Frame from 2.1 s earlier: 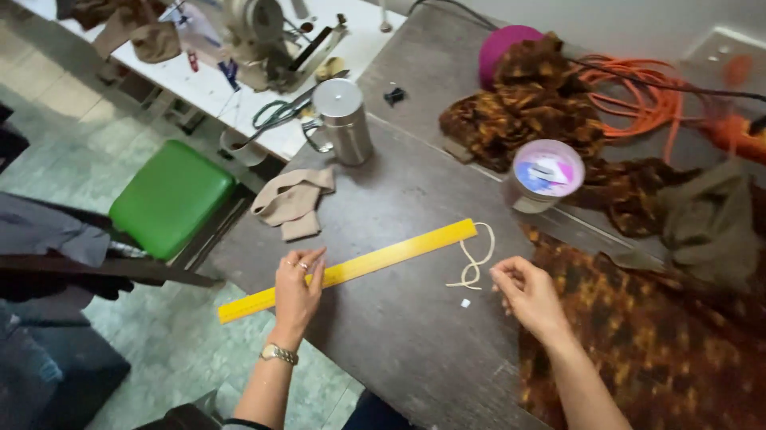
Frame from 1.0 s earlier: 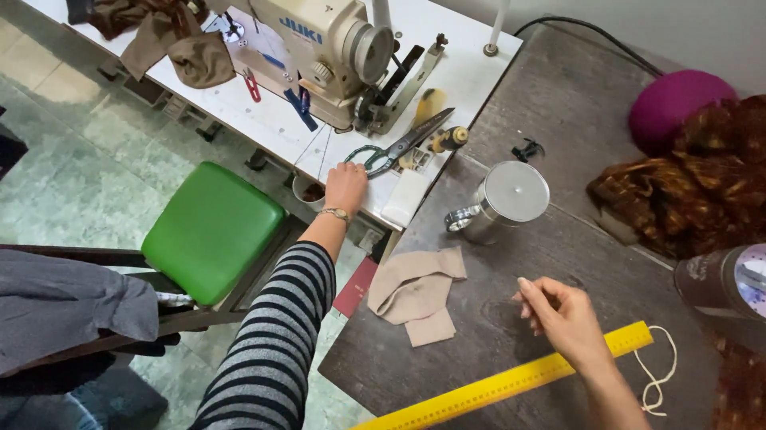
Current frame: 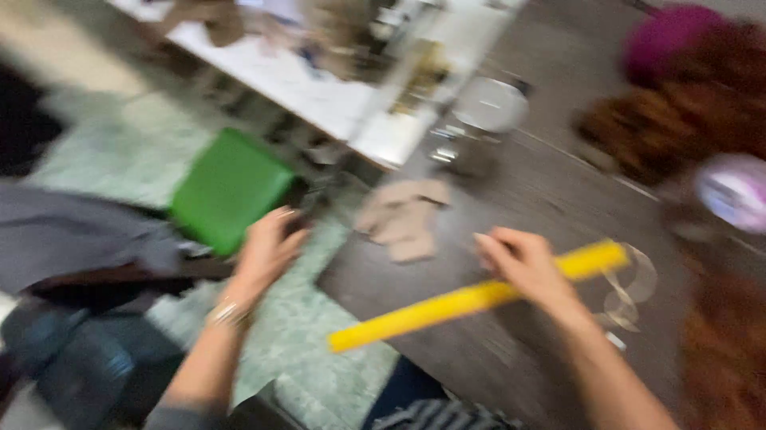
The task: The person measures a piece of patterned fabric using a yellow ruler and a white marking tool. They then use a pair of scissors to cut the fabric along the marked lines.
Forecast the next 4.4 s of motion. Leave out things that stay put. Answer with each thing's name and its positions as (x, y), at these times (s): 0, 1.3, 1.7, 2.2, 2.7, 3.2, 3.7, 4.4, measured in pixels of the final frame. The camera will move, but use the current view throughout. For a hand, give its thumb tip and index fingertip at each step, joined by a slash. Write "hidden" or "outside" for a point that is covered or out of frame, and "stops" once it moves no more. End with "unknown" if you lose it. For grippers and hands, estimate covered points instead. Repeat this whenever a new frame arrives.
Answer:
large green-handled scissors: (326, 185) outside outside outside outside outside outside outside
brown and orange patterned fabric piece: (724, 352) (724, 352) (724, 352) (724, 352) (698, 378) (696, 375) (697, 375) (660, 365)
left hand: (305, 231)/(304, 222) (673, 420)/(667, 417) (685, 422)/(680, 420) outside outside outside outside outside
right hand: (480, 240)/(485, 264) outside outside outside outside outside outside outside

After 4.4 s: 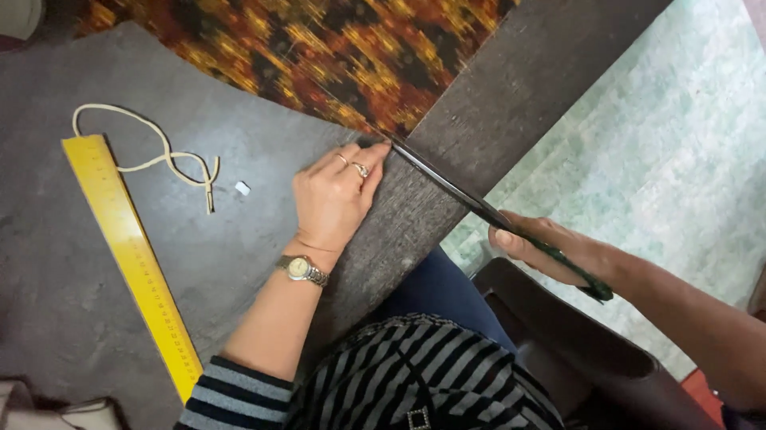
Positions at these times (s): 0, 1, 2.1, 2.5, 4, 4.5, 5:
large green-handled scissors: (493, 217) (497, 219) (501, 223) (501, 225) (514, 236) (481, 217) (479, 216)
brown and orange patterned fabric piece: (347, 42) outside outside stops
left hand: (379, 157)/(387, 150) (379, 159)/(388, 149) (389, 152)/(365, 150) (375, 148)/(375, 153) (373, 154)/(369, 162) stops
right hand: (500, 227)/(479, 227) (496, 238)/(511, 261) (496, 239)/(522, 262) (495, 244)/(522, 266) (515, 246)/(525, 278) (475, 232)/(488, 255) (477, 231)/(469, 212)

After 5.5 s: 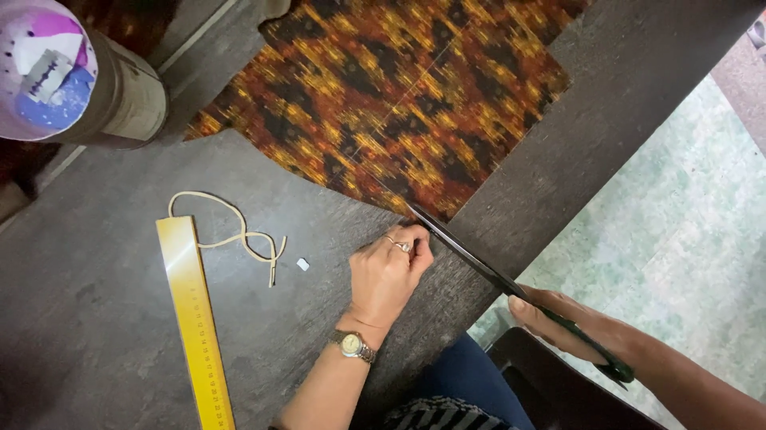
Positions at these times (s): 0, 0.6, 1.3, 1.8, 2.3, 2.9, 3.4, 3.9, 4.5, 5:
large green-handled scissors: (512, 289) (496, 270) (480, 255) (480, 252) (475, 246) (574, 269) (675, 223) (708, 166) (739, 64) outside
brown and orange patterned fabric piece: (401, 102) (403, 100) (398, 96) (398, 93) (401, 92) (403, 97) (417, 74) (411, 83) (412, 74) (412, 74)
left hand: (416, 234)/(417, 244) (419, 233)/(419, 243) (419, 236)/(419, 248) (421, 237)/(421, 247) (424, 239)/(424, 241) (409, 246)/(407, 249) (440, 213)/(435, 214) (375, 195)/(375, 170) (445, 192)/(445, 167) (580, 122)/(594, 120)
right hand: (531, 313)/(515, 294) (492, 292)/(485, 260) (465, 265)/(475, 287) (480, 287)/(481, 284) (457, 268)/(476, 289) (578, 278)/(557, 304) (684, 221)/(660, 261) (714, 167)/(695, 203) (754, 70)/(748, 103) outside

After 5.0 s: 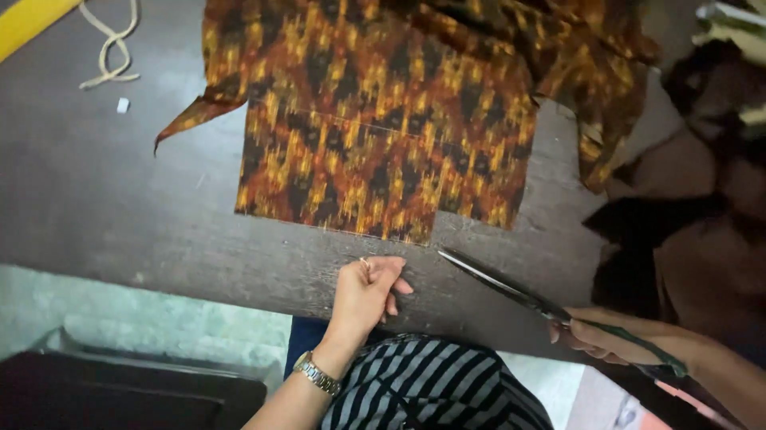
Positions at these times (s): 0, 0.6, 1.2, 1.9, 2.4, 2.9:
large green-handled scissors: (558, 314) (540, 267) stops
left hand: (398, 261)/(408, 273) (418, 247)/(431, 251) stops
right hand: (570, 320)/(553, 348) (546, 278)/(549, 303) (550, 280)/(532, 260) (544, 279)/(531, 247) (549, 276)/(537, 251) (545, 278)/(538, 250)

